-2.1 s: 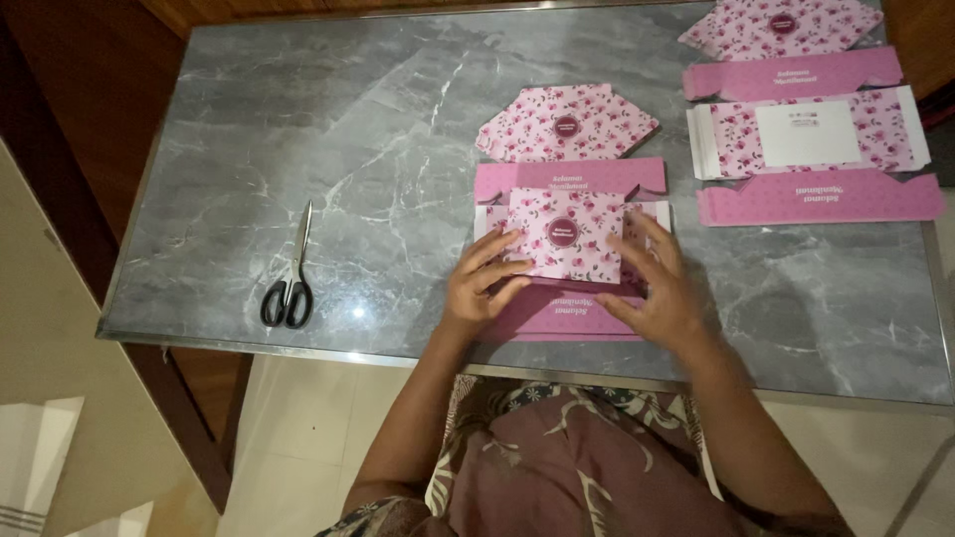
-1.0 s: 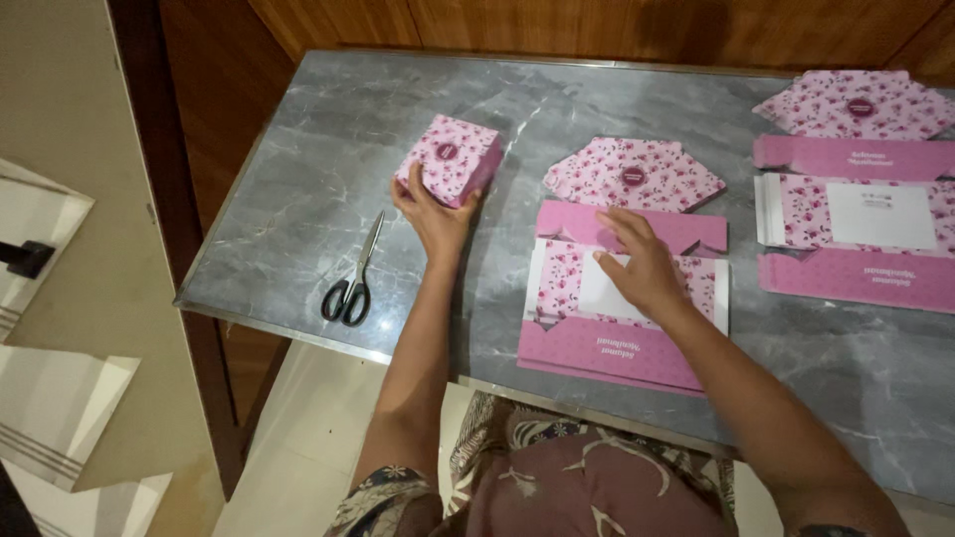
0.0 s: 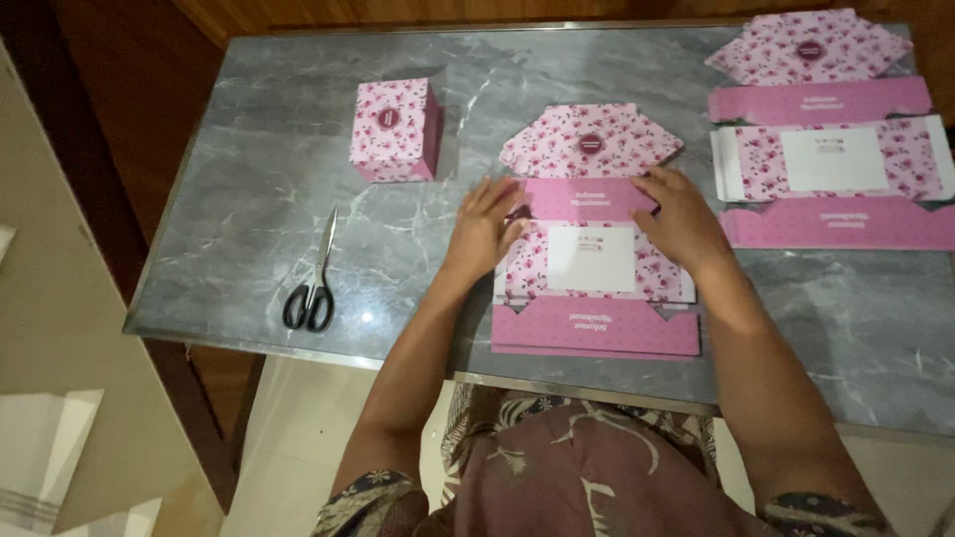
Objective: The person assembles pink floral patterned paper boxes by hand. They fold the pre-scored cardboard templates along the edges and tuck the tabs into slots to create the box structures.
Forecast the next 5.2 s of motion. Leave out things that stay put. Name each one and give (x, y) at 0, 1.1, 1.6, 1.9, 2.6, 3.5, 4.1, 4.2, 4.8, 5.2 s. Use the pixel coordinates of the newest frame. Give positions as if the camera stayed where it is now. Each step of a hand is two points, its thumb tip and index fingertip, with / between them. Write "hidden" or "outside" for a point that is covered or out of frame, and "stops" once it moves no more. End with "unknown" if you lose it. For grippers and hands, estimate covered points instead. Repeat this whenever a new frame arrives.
pink floral cardboard box template: (591, 233) (591, 234) (589, 224) (586, 225) (563, 252) (592, 261) (584, 249) (583, 250) (577, 272) (577, 277)
left hand: (523, 225)/(518, 192) (517, 191)/(503, 183) (507, 179)/(504, 174) (496, 174)/(491, 157) (660, 179)/(665, 158) (585, 231)/(594, 188) (512, 185)/(495, 139) (514, 179)/(500, 137) (528, 163)/(532, 144) (531, 175)/(538, 158)
right hand: (634, 215)/(636, 182) (671, 181)/(680, 157) (668, 191)/(678, 160) (656, 191)/(665, 162) (643, 226)/(623, 207) (653, 201)/(655, 166) (605, 184)/(604, 119) (593, 184)/(585, 107) (582, 168)/(580, 154) (583, 172)/(582, 162)

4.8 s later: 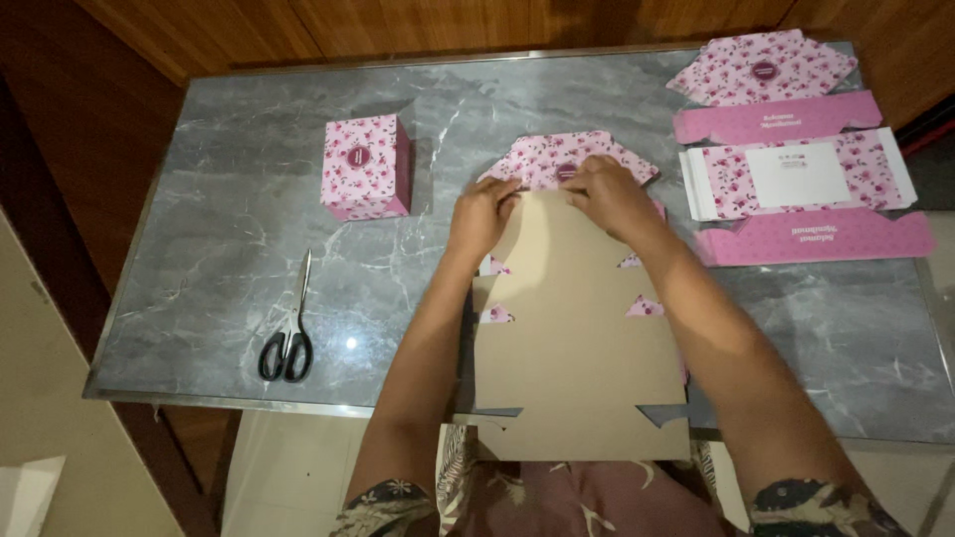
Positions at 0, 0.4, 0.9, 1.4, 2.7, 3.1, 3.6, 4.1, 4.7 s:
pink floral cardboard box template: (571, 310) (572, 315) (575, 314) (572, 314) (569, 305) (569, 309) (568, 301) (570, 291) (562, 305)
left hand: (514, 199)/(517, 180) (517, 209)/(524, 193) (526, 204)/(538, 199) (513, 230)/(532, 207) (528, 228)/(544, 202) (464, 206)/(464, 196) (517, 247)/(497, 210) (521, 247)/(483, 164) (510, 248)/(498, 218)
right hand: (568, 202)/(565, 188) (569, 205)/(567, 195) (572, 206)/(565, 203) (584, 226)/(567, 207) (577, 226)/(562, 196) (627, 223)/(601, 189) (593, 203)/(593, 188) (584, 167)/(585, 161) (640, 221)/(626, 203)

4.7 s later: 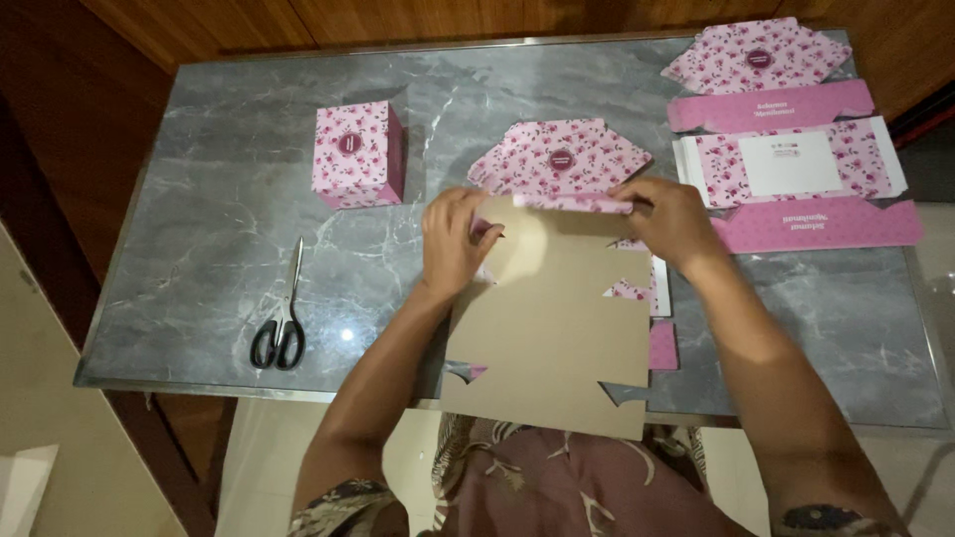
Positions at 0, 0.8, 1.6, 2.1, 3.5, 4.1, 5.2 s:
pink floral cardboard box template: (552, 291) (553, 300) (545, 309) (545, 312) (542, 321) (549, 320) (565, 304)
left hand: (501, 235)/(488, 205) (560, 308)/(539, 250) (555, 292)/(553, 238) (562, 307)/(555, 244) (503, 319)/(501, 247) (508, 303)/(534, 293) (530, 296)/(547, 269)
right hand: (629, 207)/(615, 189) (616, 257)/(596, 232) (601, 326)/(568, 289) (562, 297)/(565, 240) (597, 331)/(623, 268) (580, 329)/(563, 295) (601, 282)/(603, 244)

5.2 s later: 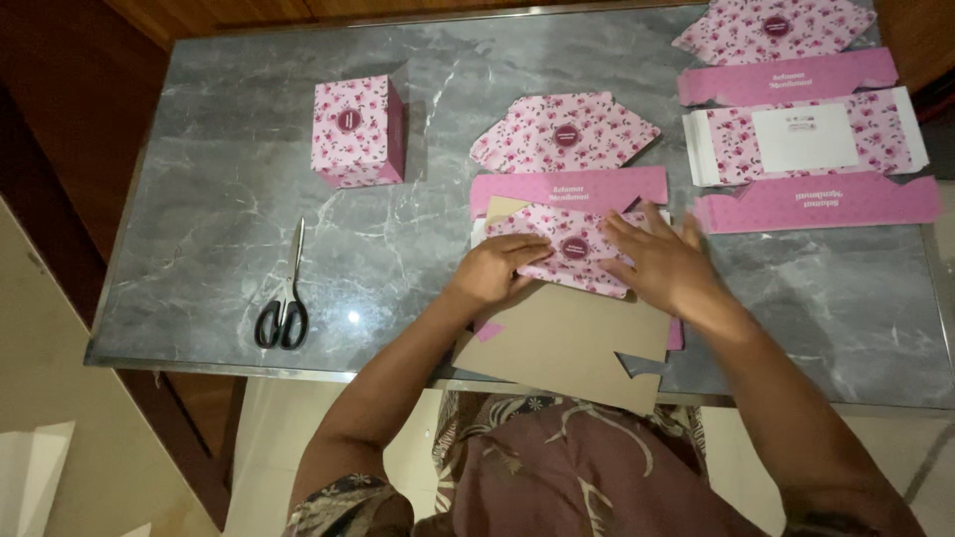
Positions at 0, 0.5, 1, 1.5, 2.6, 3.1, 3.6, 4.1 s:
pink floral cardboard box template: (569, 288) (569, 266) (574, 243) (572, 232) (552, 285) (565, 289) stops
left hand: (532, 280)/(549, 252) (531, 252)/(526, 224) (570, 309)/(570, 259) (568, 308)/(568, 258) (439, 255)/(448, 234) (573, 321)/(565, 246) (565, 325)/(564, 251) (566, 325)/(556, 243)
right hand: (605, 265)/(608, 225) (633, 198)/(632, 184) (660, 173)/(653, 165) (647, 186)/(634, 180) (624, 348)/(598, 306) (629, 305)/(596, 301) (571, 311)/(578, 251) (568, 305)/(578, 254)

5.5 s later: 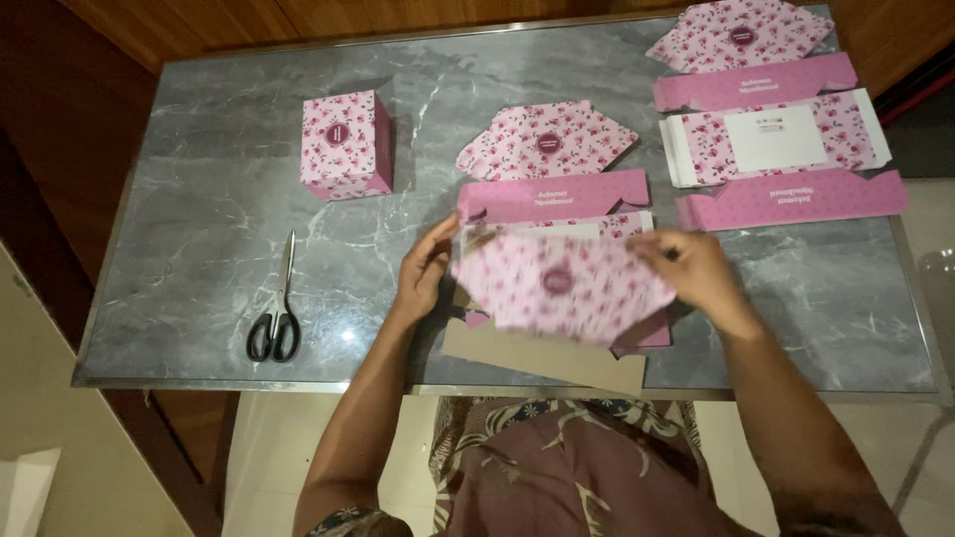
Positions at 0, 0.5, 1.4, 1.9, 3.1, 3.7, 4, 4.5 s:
pink floral cardboard box template: (557, 288) (561, 242) (549, 216) stops
left hand: (441, 257)/(454, 220) (527, 372)/(539, 311) (522, 335)/(523, 305) (501, 335)/(509, 302) (557, 358)/(563, 282) (556, 366)/(560, 283) (523, 358)/(522, 282) (496, 310)/(442, 228)
right hand: (643, 258)/(636, 254) (635, 213)/(662, 187) (604, 335)/(591, 303) (615, 321)/(590, 297) (582, 272)/(577, 245) (548, 356)/(565, 294) (579, 345)/(595, 283) (598, 289)/(608, 231)

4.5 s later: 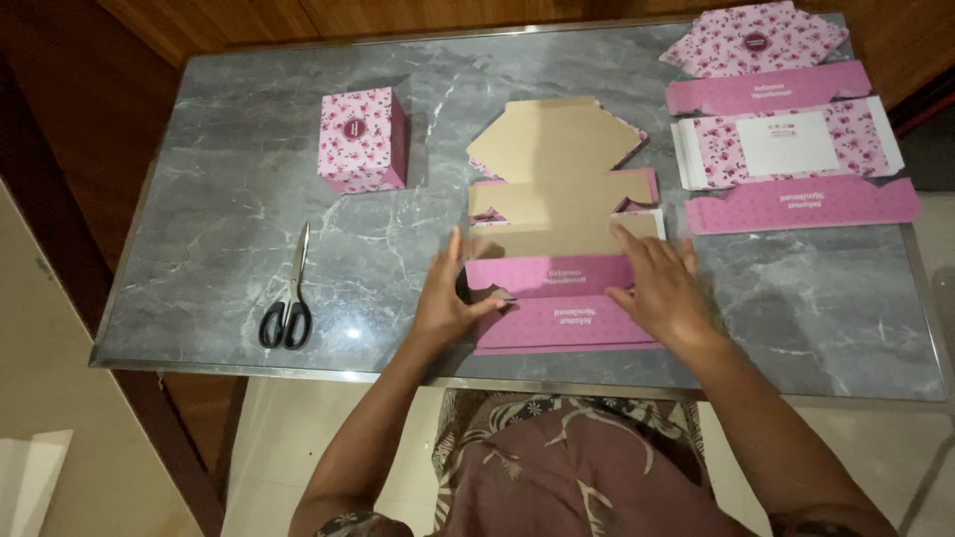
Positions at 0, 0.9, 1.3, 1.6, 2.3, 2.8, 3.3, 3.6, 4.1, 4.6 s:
pink floral cardboard box template: (558, 216) (562, 222) (559, 205) (559, 206) (515, 233) (512, 239) stops
left hand: (504, 307)/(454, 224) (494, 311)/(502, 297) (537, 315)/(555, 286) (538, 311)/(554, 272) (547, 309)/(566, 279) (585, 327)/(583, 275) (596, 273)/(594, 263) (598, 266)/(592, 261) (599, 270)/(590, 265) (592, 267)/(603, 239)
right hand: (607, 291)/(620, 233) (655, 309)/(715, 238) (621, 280)/(625, 229) (595, 299)/(584, 284) (651, 307)/(620, 282) (627, 305)/(621, 283) (619, 260)/(633, 248) (618, 269)/(636, 238) (618, 266)/(637, 222) (641, 197)/(651, 182)

